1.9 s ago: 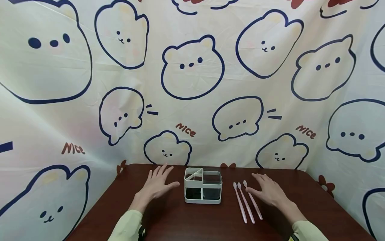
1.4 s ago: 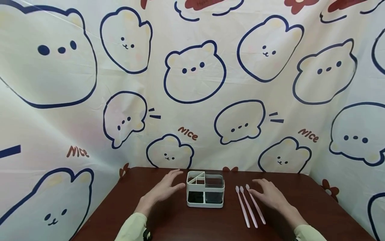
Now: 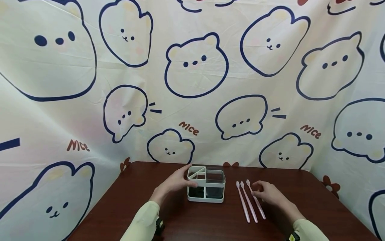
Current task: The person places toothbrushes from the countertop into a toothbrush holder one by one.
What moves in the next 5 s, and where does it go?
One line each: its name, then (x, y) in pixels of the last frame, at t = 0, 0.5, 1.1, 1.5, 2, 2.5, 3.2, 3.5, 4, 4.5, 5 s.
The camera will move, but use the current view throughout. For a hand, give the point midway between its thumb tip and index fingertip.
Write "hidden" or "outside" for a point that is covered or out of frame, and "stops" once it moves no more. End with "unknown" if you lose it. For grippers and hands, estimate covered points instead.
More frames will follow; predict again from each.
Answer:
pink toothbrush: (256, 199) (256, 199) (256, 200) (257, 199) (255, 190) (251, 182) (241, 169) (238, 167) (229, 161) (220, 157) (212, 158)
right hand: (248, 190) (249, 192) (248, 197) (249, 196) (249, 186) (245, 178) (236, 168) (233, 165) (224, 160) (215, 157) (207, 157)

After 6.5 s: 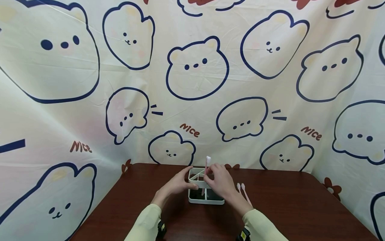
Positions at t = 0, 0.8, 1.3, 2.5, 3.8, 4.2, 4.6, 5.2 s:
pink toothbrush: (247, 195) (247, 195) (247, 195) (247, 195) (247, 195) (247, 195) (249, 204) (250, 204)
right hand: (201, 175) (203, 179) (212, 179) (229, 181) (239, 194) (241, 197) (243, 200) (243, 204)

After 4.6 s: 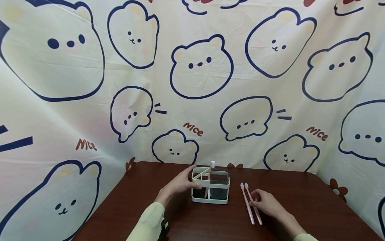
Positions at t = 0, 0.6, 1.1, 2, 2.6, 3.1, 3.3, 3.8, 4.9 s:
pink toothbrush: (254, 204) (254, 204) (253, 200) (248, 190) (243, 180) (238, 173) (235, 170) (229, 167) (223, 160)
right hand: (246, 200) (246, 204) (246, 200) (241, 188) (238, 178) (232, 172) (230, 171) (225, 169) (217, 163)

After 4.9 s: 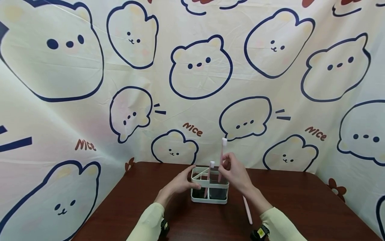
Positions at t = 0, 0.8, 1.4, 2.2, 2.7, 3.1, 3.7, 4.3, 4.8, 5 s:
pink toothbrush: (222, 160) (216, 160) (211, 164) (210, 167) (208, 171) (207, 177) stops
right hand: (216, 163) (211, 162) (206, 166) (203, 171) (203, 174) (203, 177) (212, 175) (220, 175) (226, 177) (228, 179)

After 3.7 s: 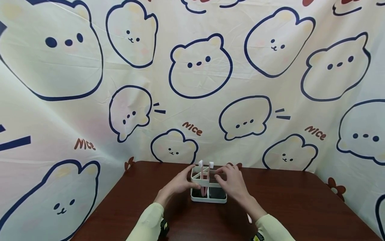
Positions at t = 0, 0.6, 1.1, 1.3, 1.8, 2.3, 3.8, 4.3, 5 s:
pink toothbrush: (250, 218) (250, 218) (250, 218) (250, 218) (250, 218) (250, 218) (246, 203) (246, 203) (245, 199)
right hand: (212, 175) (220, 175) (226, 177) (227, 178) (230, 183) (232, 189) (239, 200) (238, 202) (239, 196)

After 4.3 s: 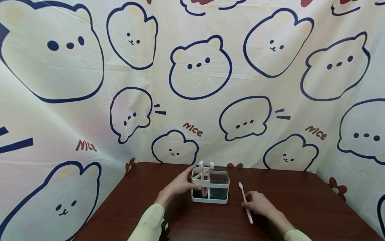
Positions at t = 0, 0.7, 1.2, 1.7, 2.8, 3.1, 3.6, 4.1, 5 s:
pink toothbrush: (246, 203) (245, 199) (245, 193) (244, 187) (237, 168) (232, 166) (227, 162) (220, 158) (211, 163)
right hand: (239, 202) (239, 197) (239, 192) (239, 186) (233, 171) (228, 169) (222, 165) (216, 162) (206, 165)

